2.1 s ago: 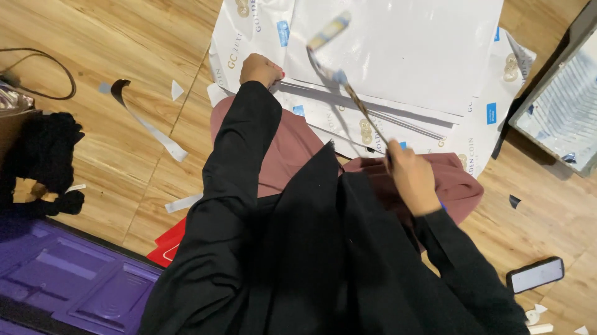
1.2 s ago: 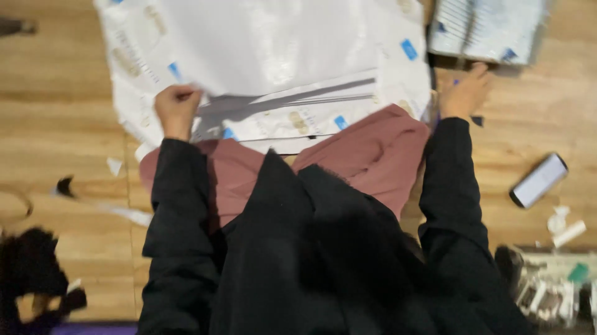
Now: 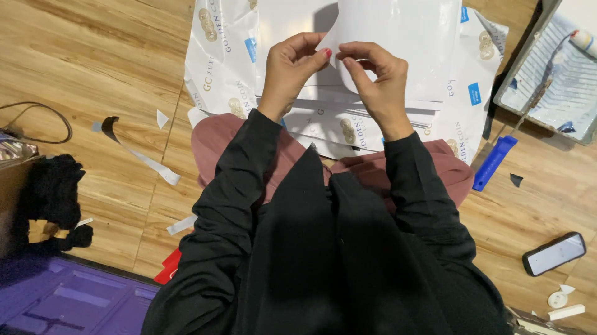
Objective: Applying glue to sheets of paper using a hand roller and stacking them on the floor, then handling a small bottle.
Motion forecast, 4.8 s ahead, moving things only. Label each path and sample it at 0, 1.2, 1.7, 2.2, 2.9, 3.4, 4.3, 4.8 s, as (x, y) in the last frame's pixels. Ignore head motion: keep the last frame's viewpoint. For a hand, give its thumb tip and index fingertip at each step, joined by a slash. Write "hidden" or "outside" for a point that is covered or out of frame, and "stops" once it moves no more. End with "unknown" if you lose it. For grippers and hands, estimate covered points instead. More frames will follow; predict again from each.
blue-handled glue roller: (532, 102) (532, 102) (532, 102) (532, 102) (559, 119) (575, 160) (402, 100) (472, 127)
glossy white paper sheet: (394, 35) hidden hidden hidden outside stops
glossy white paper sheet: (294, 19) (353, 39) (320, 41) (325, 46) (346, 46) (350, 52) (349, 57) (348, 65)
left hand: (330, 53)/(330, 35) (252, 56)/(243, 49) (237, 73)/(228, 64) (244, 83)/(246, 71) (249, 82)/(250, 67) (247, 85)/(252, 68) (243, 86)/(247, 73) (241, 87)/(248, 77)

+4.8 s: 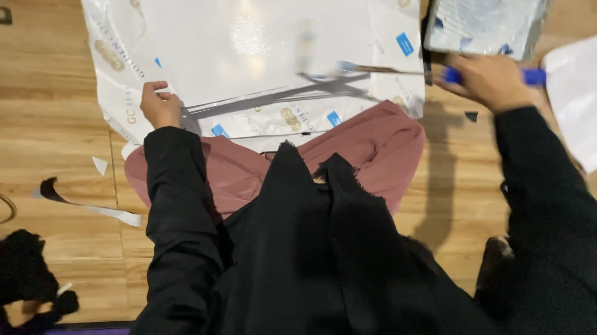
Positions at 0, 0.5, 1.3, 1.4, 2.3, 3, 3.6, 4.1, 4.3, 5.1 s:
blue-handled glue roller: (396, 71) (408, 84) (365, 69) (407, 80) (397, 72) (331, 59) (384, 52) (366, 112) (333, 77) (358, 84)
left hand: (164, 100)/(166, 88) (167, 97)/(160, 83) (169, 98)/(159, 83) (169, 98)/(159, 83) (168, 99)/(158, 84) (168, 98)/(160, 86) (169, 100)/(161, 82) (173, 89)/(161, 76) (234, 90)/(235, 79) (231, 93)/(233, 80)
right hand: (436, 84)/(457, 68) (446, 99)/(466, 93) (401, 81)/(423, 78) (445, 98)/(461, 96) (437, 85)/(457, 86) (370, 62)/(390, 58) (421, 83)/(432, 61) (386, 167)/(385, 140) (342, 127)/(340, 101) (367, 147)/(368, 119)

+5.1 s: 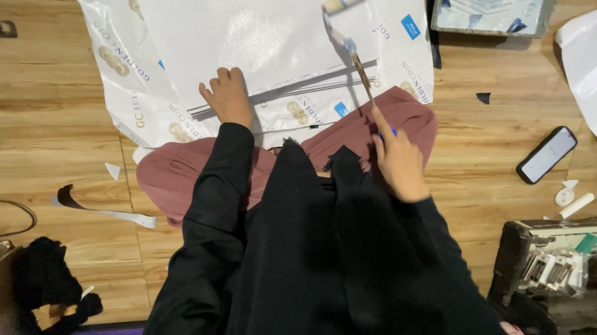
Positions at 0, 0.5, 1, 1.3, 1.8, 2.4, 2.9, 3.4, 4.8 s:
blue-handled glue roller: (362, 74) (366, 68) (324, 67) (373, 101) (351, 51) (308, 83) (306, 77) (316, 114) (285, 116)
glossy white paper sheet: (261, 42) (265, 38) (274, 47) (272, 52) (274, 56) stops
left hand: (235, 92)/(235, 79) (238, 90)/(234, 78) (238, 93)/(229, 85) (190, 105)/(166, 92) (183, 105)/(176, 98) (185, 106)/(177, 102) (185, 106)/(177, 99) (183, 109)/(179, 99) (182, 107)/(182, 101)
right hand: (375, 138)/(375, 110) (377, 131)/(375, 100) (353, 118)/(344, 86) (407, 152)/(401, 126) (363, 99)/(361, 63) (339, 130)/(330, 101) (337, 122)/(325, 94) (351, 160)/(341, 132) (323, 153)/(304, 127)

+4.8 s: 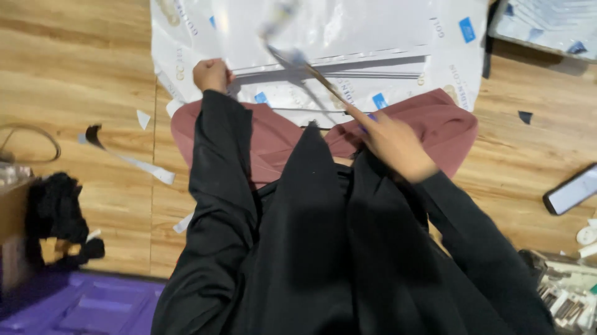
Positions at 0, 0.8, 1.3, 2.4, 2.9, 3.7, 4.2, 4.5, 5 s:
blue-handled glue roller: (328, 87) (310, 81) (316, 104) (538, 70) (538, 38) (540, 29) stops
glossy white paper sheet: (326, 26) (324, 38) (319, 34) (327, 39) (324, 31) (315, 2) outside outside outside
left hand: (221, 67)/(222, 61) (218, 64)/(219, 64) (186, 59)/(206, 55) (229, 61)/(225, 59) (220, 60)/(214, 57) (190, 42)/(181, 43) outside outside outside
right hand: (359, 132)/(345, 102) (353, 125)/(332, 97) (362, 151)/(338, 127) (510, 88)/(573, 54) (504, 69)/(536, 50) outside outside outside outside

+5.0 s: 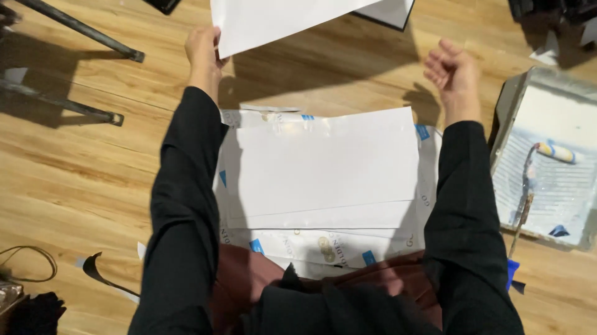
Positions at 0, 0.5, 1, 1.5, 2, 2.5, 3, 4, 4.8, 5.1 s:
blue-handled glue roller: (524, 214) (524, 214) (524, 214) (524, 214) (524, 214) (524, 214) (524, 214) (530, 231) (515, 258) (540, 294)
glossy white paper sheet: (280, 17) (280, 34) hidden hidden hidden hidden hidden hidden hidden hidden
glossy white paper sheet: (325, 163) (325, 163) (325, 163) (320, 157) (321, 153) (322, 152) (322, 180) (319, 163) (322, 172) (323, 167)
stack of white paper sheets: (324, 181) (324, 181) (324, 181) (320, 179) (322, 178) (323, 180) (317, 257) stops
white printed Golden Coin wrapper: (325, 191) (325, 191) (318, 175) (318, 176) (316, 175) (319, 180) (315, 186) stops
left hand: (218, 33)/(214, 32) (211, 144)/(199, 147) (208, 194)/(185, 209) (212, 203)/(207, 207) (201, 200)/(202, 201) (194, 211)/(197, 206) (181, 259)/(180, 254) (230, 209)/(223, 201) (228, 212)/(224, 203) (235, 202)/(228, 195)
right hand: (445, 59)/(442, 42) (448, 219)/(456, 217) (460, 220)/(478, 231) (443, 208)/(460, 210) (448, 204)/(465, 202) (453, 212)/(470, 210) (429, 255)/(425, 254) (501, 275)/(536, 265) (497, 314)/(511, 289) outside/(542, 322)

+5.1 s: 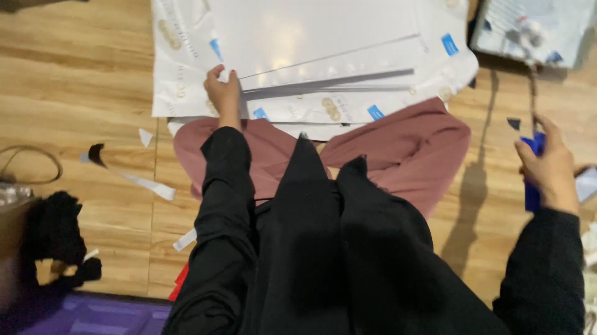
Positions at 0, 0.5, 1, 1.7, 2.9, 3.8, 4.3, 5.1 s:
blue-handled glue roller: (534, 93) (353, 56) (402, 71) (430, 66) (388, 45) (509, 80) (518, 79) (507, 73)
glossy white paper sheet: (317, 28) (314, 20) (311, 10) (311, 14) (306, 14) (304, 23) (299, 16) (305, 16)
left hand: (230, 73)/(222, 67) (229, 74)/(221, 72) (229, 79)/(220, 68) (230, 78)/(219, 68) (231, 78)/(219, 67) (320, 95)/(313, 59) (229, 62)/(194, 49) (226, 63)/(213, 56)
right hand: (521, 144)/(536, 117) (394, 110)/(382, 78) (462, 97)/(434, 75) (483, 93)/(465, 72) (406, 99)/(407, 70) (488, 127)/(503, 107) (493, 127)/(525, 114) (417, 15)/(413, 21)

